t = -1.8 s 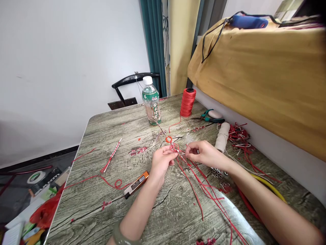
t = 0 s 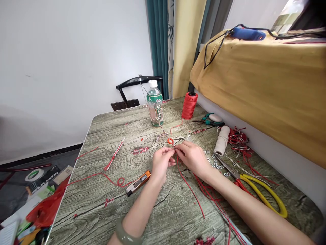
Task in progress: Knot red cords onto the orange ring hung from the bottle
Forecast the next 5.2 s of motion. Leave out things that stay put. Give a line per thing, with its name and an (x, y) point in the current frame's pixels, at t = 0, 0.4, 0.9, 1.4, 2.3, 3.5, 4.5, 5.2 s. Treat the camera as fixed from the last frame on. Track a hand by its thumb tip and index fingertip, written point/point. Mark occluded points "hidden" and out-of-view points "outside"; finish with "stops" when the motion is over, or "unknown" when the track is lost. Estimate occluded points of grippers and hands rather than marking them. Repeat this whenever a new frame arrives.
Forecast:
left hand: (176, 150)/(174, 151) (174, 150)/(173, 149) (175, 151)/(175, 149) (176, 152)/(175, 148) (149, 149)/(150, 150) (178, 147)/(177, 148) stops
right hand: (178, 150)/(176, 149) (176, 153)/(174, 153) (178, 150)/(177, 152) (179, 150)/(178, 153) (186, 146)/(179, 147) (187, 160)/(190, 161) (197, 151)/(194, 147) (178, 146)/(178, 144)

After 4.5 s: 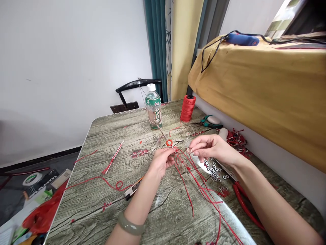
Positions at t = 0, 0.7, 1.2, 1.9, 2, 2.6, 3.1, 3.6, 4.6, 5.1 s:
left hand: (177, 150)/(176, 150) (177, 150)/(173, 151) (176, 150)/(174, 149) (177, 150)/(174, 150) (177, 150)/(173, 151) (177, 151)/(173, 151) (167, 148)/(164, 146) (179, 156)/(175, 155) (173, 157)/(173, 158) (168, 156)/(169, 156)
right hand: (195, 154)/(192, 149) (176, 149)/(176, 147) (179, 147)/(173, 146) (177, 148)/(178, 148) (178, 146)/(179, 146) (194, 128)/(193, 126) (188, 148)/(187, 152) (181, 152)/(178, 149) (183, 152)/(182, 156) (185, 151)/(186, 154)

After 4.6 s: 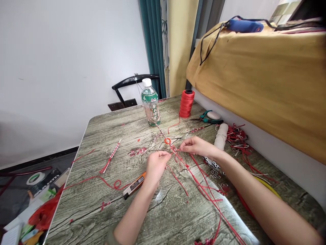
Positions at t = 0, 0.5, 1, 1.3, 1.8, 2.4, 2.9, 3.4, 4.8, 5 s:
left hand: (171, 154)/(171, 156) (166, 153)/(167, 154) (166, 151)/(167, 147) (172, 149)/(172, 146) (174, 151)/(175, 150) (173, 150)/(175, 148) (171, 147)/(172, 145) (169, 148)/(171, 146) (171, 147)/(171, 146) (177, 149)/(175, 147)
right hand: (181, 149)/(181, 153) (183, 148)/(184, 151) (182, 148)/(179, 147) (178, 151)/(174, 149) (183, 153)/(183, 156) (189, 157)/(187, 158) (175, 155)/(172, 152) (177, 146)/(170, 145) (178, 150)/(176, 153) (179, 148)/(175, 151)

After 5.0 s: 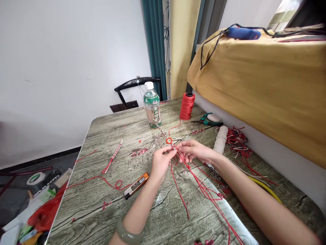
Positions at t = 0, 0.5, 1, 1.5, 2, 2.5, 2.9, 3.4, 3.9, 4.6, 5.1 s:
left hand: (177, 150)/(175, 148) (176, 151)/(178, 147) (176, 152)/(178, 152) (173, 152)/(174, 150) (171, 149)/(174, 148) (171, 149)/(173, 148) (176, 147)/(176, 149) (174, 146)/(175, 147) (172, 145)/(174, 146) (176, 146)/(174, 147) (175, 146)/(175, 147)
right hand: (179, 150)/(176, 152) (179, 156)/(171, 146) (181, 160)/(178, 163) (180, 149)/(182, 157) (180, 145)/(178, 151) (181, 143)/(180, 149) (182, 143)/(181, 149) (179, 151)/(175, 149) (178, 154)/(180, 156) (180, 158)/(181, 167) (180, 142)/(174, 140)

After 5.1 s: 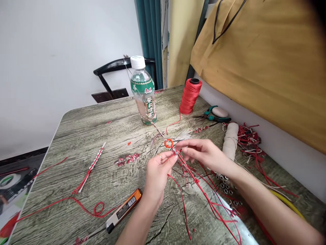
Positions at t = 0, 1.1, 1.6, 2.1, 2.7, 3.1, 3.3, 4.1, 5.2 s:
left hand: (178, 155)/(176, 153) (171, 154)/(171, 151) (175, 151)/(174, 154) (174, 151)/(174, 153) (174, 151)/(173, 154) (171, 150)/(172, 157) (170, 150)/(170, 160) (181, 158)/(175, 157) (182, 157)/(177, 158)
right hand: (185, 149)/(176, 144) (180, 150)/(177, 152) (183, 149)/(180, 148) (180, 159)/(171, 153) (179, 163)/(176, 169) (178, 159)/(176, 161) (177, 159)/(176, 162) (177, 165)/(175, 170) (179, 169)/(177, 172)

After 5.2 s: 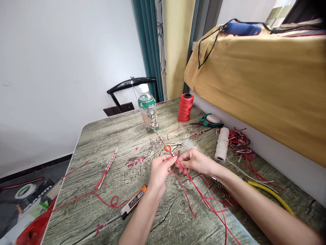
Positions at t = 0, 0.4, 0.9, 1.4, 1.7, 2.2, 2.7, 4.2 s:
orange ring with knotted red cords: (176, 158) (175, 159) (176, 159) (176, 159) (176, 159) (176, 160) (178, 163) (182, 177)
left hand: (179, 156)/(176, 158) (178, 158)/(176, 159) (176, 159)/(175, 159) (175, 159)/(171, 154) (174, 159)/(172, 159) (167, 170)/(160, 167) (142, 193)/(145, 193) (118, 196)/(118, 185)
right hand: (177, 165)/(176, 169) (181, 165)/(182, 170) (184, 165)/(186, 169) (186, 170)/(190, 175) (192, 170)/(194, 177) (189, 143)/(185, 142) (205, 161)/(212, 167) outside

